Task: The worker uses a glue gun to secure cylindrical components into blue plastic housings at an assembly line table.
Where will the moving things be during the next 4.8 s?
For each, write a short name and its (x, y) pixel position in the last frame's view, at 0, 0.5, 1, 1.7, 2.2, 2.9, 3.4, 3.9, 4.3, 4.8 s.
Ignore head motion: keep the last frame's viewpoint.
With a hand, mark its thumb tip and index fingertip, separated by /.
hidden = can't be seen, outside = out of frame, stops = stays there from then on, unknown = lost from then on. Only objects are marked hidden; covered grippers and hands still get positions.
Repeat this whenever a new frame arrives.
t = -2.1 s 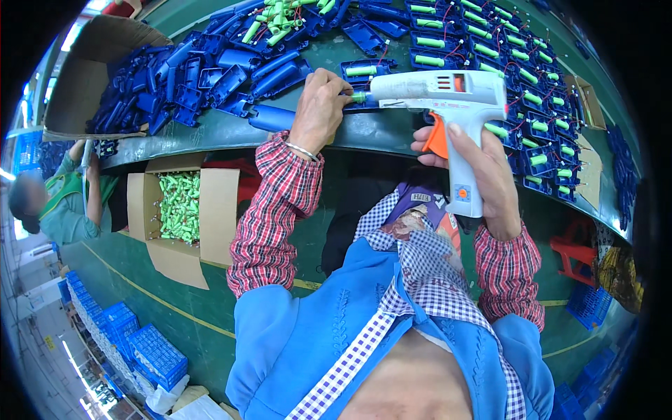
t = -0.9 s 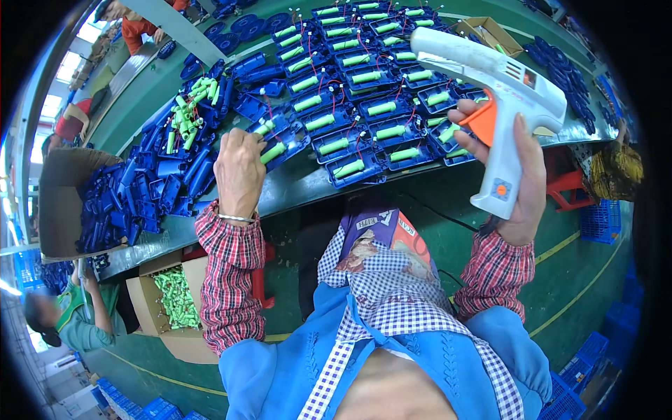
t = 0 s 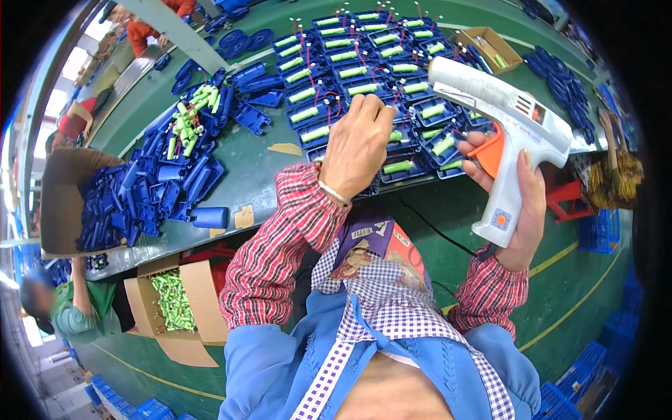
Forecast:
white glue gun with orange trigger: (514, 121) (440, 116) (393, 124) (411, 121) (406, 117) (389, 131) (351, 131) (315, 132) (287, 132) (299, 122)
blue plastic housing: (209, 217) (218, 214) (210, 210) (250, 173) (284, 147) (244, 180) stops
blue plastic housing: (252, 119) (252, 119) (252, 119) (249, 119) (275, 124) (240, 162) stops
green cylindrical battery: hidden hidden hidden hidden hidden hidden (173, 142) (204, 202) (209, 211) (211, 191)
left hand: (387, 127)/(391, 116) (214, 198)/(208, 193) (237, 206)/(210, 209) (269, 140)/(265, 132) (300, 137)/(282, 130) (199, 150)/(191, 148) (182, 143)/(173, 143) (215, 200)/(208, 198) (221, 213)/(211, 208) (222, 189)/(216, 187)
right hand: (524, 149)/(497, 124) (455, 145)/(427, 131) (405, 151)/(381, 138) (426, 142)/(406, 131) (419, 140)/(402, 130) (400, 157)/(382, 145) unknown

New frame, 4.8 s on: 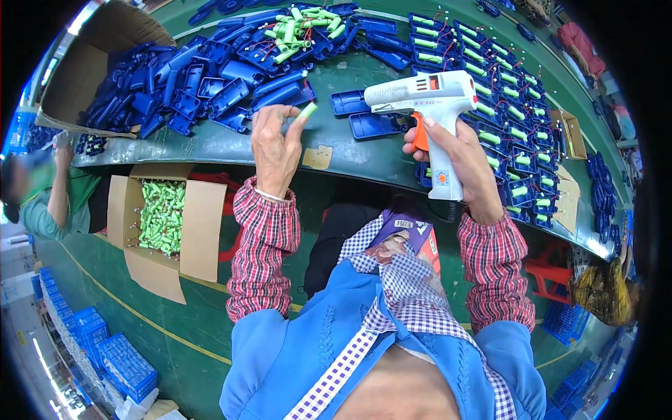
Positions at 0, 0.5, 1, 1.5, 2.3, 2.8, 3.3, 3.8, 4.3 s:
white glue gun with orange trigger: (434, 103) (446, 108) (437, 99) (438, 109) (452, 117) (451, 132) (441, 134) (457, 135) (462, 138)
green cylindrical battery: (307, 112) (357, 97) stops
green cylindrical battery: hidden hidden hidden hidden (293, 27) (290, 106) (296, 131) (363, 116) (370, 123)
left hand: (301, 117)/(294, 112) (349, 101)/(345, 93) (348, 104)/(345, 97) (348, 104)/(344, 96) (299, 30)/(283, 34) (294, 108)/(287, 99) (296, 136)/(291, 131) (356, 121)/(353, 112) (365, 126)/(362, 115)
right hand: (427, 117)/(415, 118) (442, 124)/(427, 127) (430, 116)/(419, 119) (431, 128)/(419, 132) (450, 137)/(430, 130) (449, 152)/(429, 146) (434, 158)/(423, 155) (453, 153)/(439, 154) (462, 159)/(443, 160)

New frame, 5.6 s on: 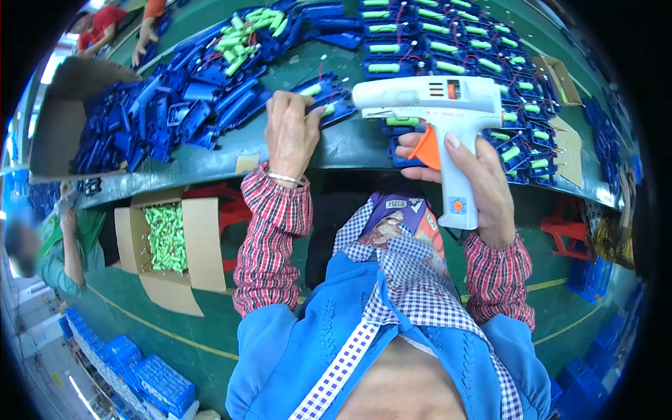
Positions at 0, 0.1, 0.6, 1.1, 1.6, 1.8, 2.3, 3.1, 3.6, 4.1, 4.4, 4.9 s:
white glue gun with orange trigger: (446, 107) (447, 108) (516, 128) (582, 181) (584, 209) (584, 200) (571, 175) (519, 105) (557, 146) (564, 170) (570, 181) (510, 100)
blue plastic housing: (335, 111) (339, 108) (360, 105) (501, 38) (514, 35) hidden hidden hidden hidden hidden hidden hidden
blue plastic housing: (318, 89) (320, 88) (333, 86) (451, 11) hidden hidden hidden hidden hidden hidden hidden hidden
green cylindrical battery: (310, 91) (312, 89) (315, 90) (424, 11) hidden hidden hidden hidden hidden hidden hidden hidden
green cylindrical battery: (328, 110) (324, 111) (312, 115) (405, 36) hidden hidden hidden hidden hidden hidden hidden hidden
left hand: (318, 111)/(310, 103) (314, 109)/(305, 101) (299, 108)/(296, 106) (398, 21)/(387, 21) (495, 29)/(490, 29) (502, 31)/(498, 23) (489, 144)/(498, 142) (362, 161)/(360, 157) unknown
right hand: (451, 131)/(424, 121) (451, 134)/(423, 122) (521, 153)/(486, 127) (584, 203)/(570, 173) (583, 228)/(572, 202) (583, 222)/(571, 195) (571, 195)/(556, 166) (527, 132)/(499, 107) (555, 164)/(538, 138) (561, 188)/(548, 162) (565, 193)/(554, 167) (503, 127)/(498, 98)

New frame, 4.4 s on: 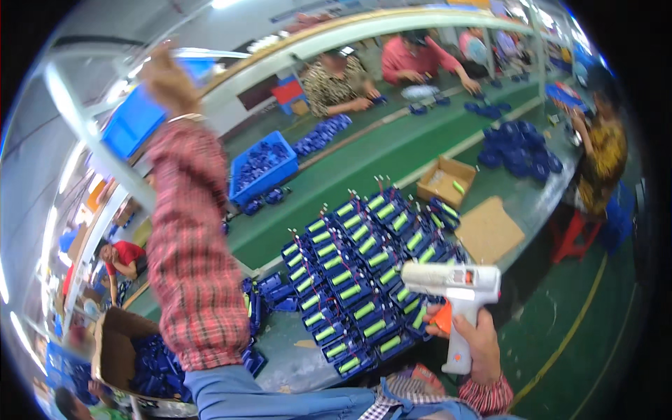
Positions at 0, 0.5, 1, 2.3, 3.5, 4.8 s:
white glue gun with orange trigger: (462, 291) (374, 296) (365, 316) (360, 312) hidden (387, 303)
long translucent glue stick: (210, 54) (371, 206) (400, 282) (482, 251) hidden (487, 255)
blue plastic housing: hidden hidden hidden (221, 377) (264, 350) (289, 345)
blue plastic housing: hidden hidden hidden (225, 383) (273, 356) (281, 362)
blue plastic housing: hidden hidden hidden (232, 384) (272, 364) (255, 362)
left hand: (166, 54)/(168, 45) (101, 132)/(146, 134) (478, 233)/(478, 228) (327, 334)/(311, 324) (281, 350)/(264, 344) (274, 355)/(267, 358)
right hand: (454, 312)/(448, 293) (371, 325)/(371, 298) (367, 340)/(367, 309) (373, 326)/(369, 307) unknown

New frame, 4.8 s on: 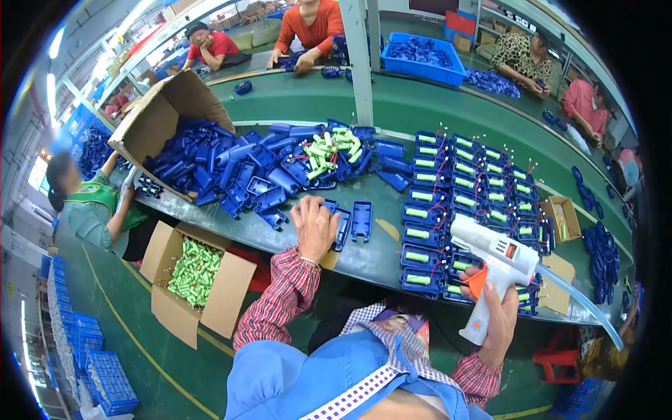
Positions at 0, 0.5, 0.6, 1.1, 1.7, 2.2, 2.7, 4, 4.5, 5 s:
white glue gun with orange trigger: (501, 260) (505, 263) (503, 261) (503, 261) (500, 264) (495, 267) (499, 258) (499, 268) (491, 262) (457, 247)
long translucent glue stick: (586, 300) (588, 304) (589, 304) (584, 306) (583, 303) (580, 300) (581, 294) (583, 309) (581, 298) (561, 259)
blue plastic housing: (361, 219) (361, 219) (361, 219) (368, 219) (357, 196) stops
blue plastic housing: (340, 228) (323, 213) (323, 213) (348, 221) (354, 214) (365, 218) (358, 214) (353, 218) stops
blue plastic housing: (327, 210) (301, 215) (307, 219) (331, 237) (356, 235) (365, 239) (361, 234) stops
green cylindrical battery: hidden hidden hidden hidden hidden hidden hidden hidden (286, 156) (307, 222)
left hand: (338, 216)/(327, 214) (295, 202)/(285, 205) (301, 207)/(292, 205) (349, 231)/(358, 205) (365, 211)/(349, 196) (373, 222)/(359, 202) (362, 234)/(347, 199) (297, 150)/(289, 149) (264, 129)/(270, 137) (316, 230)/(307, 215)
right hand: (490, 280)/(489, 262) (494, 281)/(493, 263) (492, 281)/(490, 263) (491, 280)/(490, 263) (488, 283)/(487, 263) (484, 287)/(483, 267) (488, 279)/(486, 261) (485, 289)/(485, 270) (480, 284)/(478, 266) (447, 272)/(444, 254)

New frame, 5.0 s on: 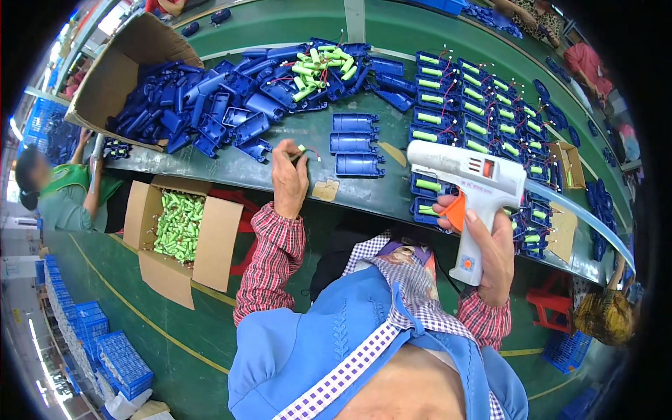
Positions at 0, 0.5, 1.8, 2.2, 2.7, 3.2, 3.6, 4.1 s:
white glue gun with orange trigger: (480, 182) (406, 147) (426, 152) (426, 151) (421, 143) (423, 150) (434, 153) (435, 161)
long translucent glue stick: (588, 217) (532, 134) (543, 149) (542, 148) (540, 137) (540, 141) (553, 162) (557, 175)
green cylindrical battery: (297, 152) (302, 165) (342, 138) (351, 143) (353, 143) (353, 142) (346, 142) (346, 142)
left hand: (308, 160)/(297, 144) (305, 158)/(299, 155) (341, 138)/(340, 130) (349, 144)/(349, 136) (350, 144)/(349, 135) (350, 144)/(348, 135) (322, 112)/(317, 106) (309, 83)/(294, 86)
right hand: (470, 209)/(463, 188) (400, 168)/(395, 163) (418, 171)/(413, 169) (418, 172)/(412, 169) (411, 163)/(407, 163) (413, 171)/(410, 171) (424, 173)/(419, 164) (427, 182)/(419, 171)

